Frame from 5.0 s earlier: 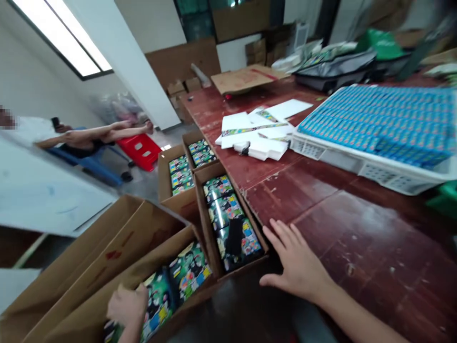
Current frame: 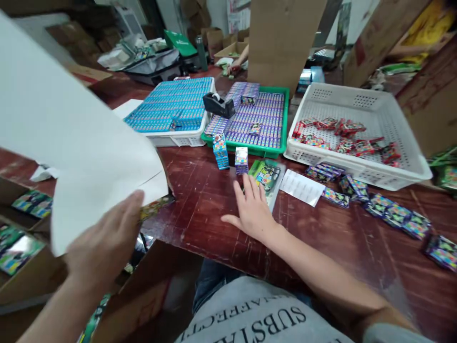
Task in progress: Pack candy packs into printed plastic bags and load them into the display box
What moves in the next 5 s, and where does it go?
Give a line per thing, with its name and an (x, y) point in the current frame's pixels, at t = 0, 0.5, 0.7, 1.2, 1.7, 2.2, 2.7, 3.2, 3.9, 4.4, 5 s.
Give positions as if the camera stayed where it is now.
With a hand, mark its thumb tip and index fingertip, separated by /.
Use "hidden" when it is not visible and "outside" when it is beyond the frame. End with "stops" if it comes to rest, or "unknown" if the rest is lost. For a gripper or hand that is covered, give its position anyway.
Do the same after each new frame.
white cardboard display box with tall lid: (107, 191) (151, 159) stops
green printed plastic bag: (263, 183) (235, 224) (240, 219) (224, 224) (202, 225) (214, 224) (217, 233) (220, 239) (215, 243) (212, 247) (199, 212)
blue candy pack: (218, 141) (218, 141) (218, 141) (218, 141) (218, 141) (218, 141) (218, 141) (218, 141) (218, 141) (215, 143) (237, 210)
left hand: (130, 231)/(131, 210) (229, 200)/(234, 202) (250, 208)/(252, 208) (231, 209)/(233, 213) (209, 216)/(208, 212) (210, 218)/(211, 212) (205, 216)/(195, 205) (204, 208)/(204, 204) (209, 214)/(209, 216) (216, 213)/(214, 214) (169, 198)/(172, 196)
right hand: (222, 217)/(235, 182) (259, 262)/(244, 248) (253, 226)/(247, 197) (226, 199)/(221, 189) (212, 209)/(211, 198) (218, 211)/(217, 208) (227, 220)/(227, 204) (228, 208)/(224, 201) (221, 207)/(219, 215) (218, 158)/(210, 134) (240, 228)/(237, 195)

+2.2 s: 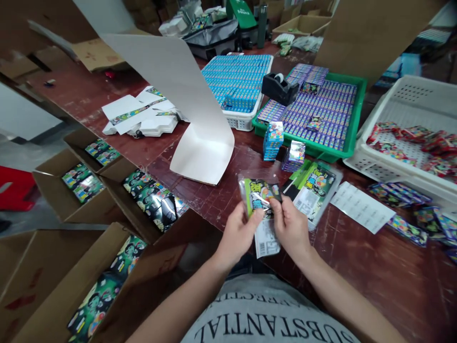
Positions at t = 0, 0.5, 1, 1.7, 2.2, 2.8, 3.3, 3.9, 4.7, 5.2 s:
green printed plastic bag: (261, 214) (258, 224) (264, 231) (262, 235) (257, 237) (248, 198) (244, 192) (272, 194) (350, 198) (357, 200)
blue candy pack: (276, 131) (276, 131) (276, 131) (276, 131) (274, 128) (288, 208) hidden hidden hidden hidden
purple candy pack: (297, 152) (297, 152) (297, 152) (297, 152) (297, 152) (297, 152) (297, 152) (319, 200) hidden hidden
red candy pack: hidden hidden hidden hidden hidden hidden hidden hidden (387, 139) outside
left hand: (263, 208)/(260, 201) (251, 203)/(239, 189) (252, 195)/(249, 190) (259, 203)/(257, 204) (267, 204)/(262, 205) (220, 175)/(221, 174) (222, 179)/(217, 178) (251, 175)/(245, 175) (331, 171)/(313, 169) (341, 178)/(322, 176)
right hand: (271, 203)/(266, 199) (271, 214)/(271, 197) (278, 202)/(273, 193) (275, 200)/(269, 206) (274, 145)/(270, 117) (288, 226)/(291, 192) (283, 212)/(277, 180) (331, 219)/(315, 186) (389, 151)/(383, 129) outside

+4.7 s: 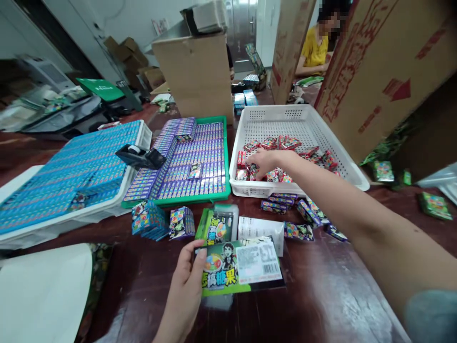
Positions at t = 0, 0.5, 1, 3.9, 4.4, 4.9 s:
green printed plastic bag: (239, 266) (249, 259) (268, 279) hidden hidden (274, 288)
red candy pack: (253, 169) (299, 250) (355, 277) hidden hidden hidden
green candy pack: hidden hidden hidden hidden (379, 135) (399, 211)
left hand: (205, 251)/(202, 243) (221, 249)/(217, 243) (236, 259)/(230, 248) unknown
right hand: (258, 179)/(247, 162) (314, 283)/(311, 241) (351, 276)/(352, 278) (388, 135)/(435, 130) (379, 132)/(383, 130) (391, 216)/(396, 201)

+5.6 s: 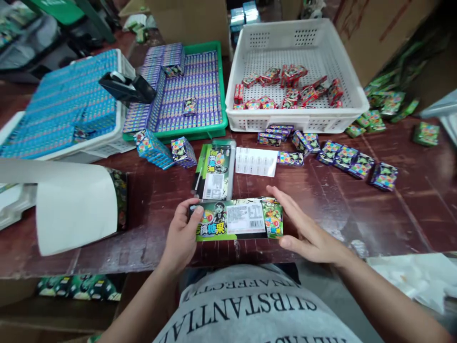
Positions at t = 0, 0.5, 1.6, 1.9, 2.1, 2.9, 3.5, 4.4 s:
green printed plastic bag: (232, 219) (216, 217) (232, 206) (240, 228) (242, 228) (238, 223) (236, 224) (244, 217)
green candy pack: (273, 218) (250, 209) hidden hidden hidden hidden hidden hidden
left hand: (204, 208)/(198, 202) (182, 214)/(177, 208) (207, 217)/(203, 218) (231, 215)/(227, 195) (235, 218)/(232, 193) (226, 193)/(227, 196) (230, 196)/(231, 196) (246, 189)/(245, 189)
right hand: (280, 238)/(278, 190) (257, 205)/(249, 191) (252, 195)/(251, 176) (252, 202)/(257, 183) (254, 205)/(260, 198) (251, 199)/(254, 187) (245, 198)/(245, 198) (239, 150)/(239, 152)

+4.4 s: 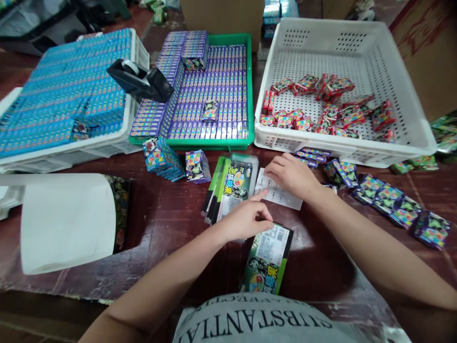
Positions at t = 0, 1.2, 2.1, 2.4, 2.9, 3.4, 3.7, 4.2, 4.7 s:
green printed plastic bag: (267, 259) (250, 267) (215, 315) (143, 255) (145, 245) stops
green printed plastic bag: (235, 188) (235, 188) (235, 188) (235, 195) (217, 265) (210, 280) (201, 284) (195, 267) (189, 283)
left hand: (272, 226)/(272, 226) (255, 248)/(261, 225) (161, 318)/(164, 287) (112, 286)/(110, 265) (212, 267)/(220, 242) (208, 298)/(219, 279) (194, 314)/(210, 297) (179, 283)/(184, 262) (163, 289)/(176, 268)
right hand: (266, 174)/(264, 174) (288, 253)/(306, 215) outside/(227, 286) (223, 252)/(221, 212) outside/(203, 324) (210, 275)/(201, 256) (198, 282)/(204, 263) (190, 284)/(187, 249) (157, 241)/(142, 208)

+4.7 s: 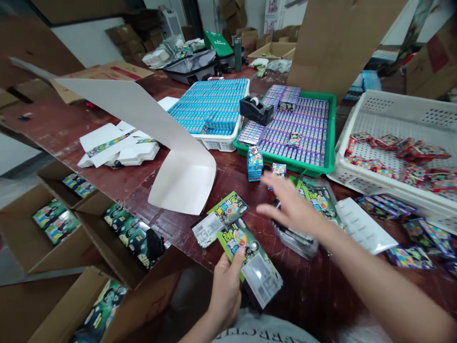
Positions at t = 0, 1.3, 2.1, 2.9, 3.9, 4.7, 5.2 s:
green printed plastic bag: (250, 262) (257, 235) (309, 238) (360, 229) (370, 241) (354, 232) (325, 229)
blue candy pack: (254, 154) (283, 234) (331, 238) (398, 272) hidden hidden hidden
purple candy pack: (278, 171) (278, 171) (346, 215) (411, 247) (437, 246) (374, 240) hidden
left hand: (245, 249)/(246, 242) (268, 255)/(264, 216) (318, 254)/(310, 213) (361, 249)/(383, 214) (378, 261)/(395, 220) (359, 244)/(388, 219) (446, 168)/(434, 153)
right hand: (261, 208)/(258, 181) (294, 218)/(290, 168) (350, 223)/(356, 200) (425, 262)/(431, 241) outside outside outside

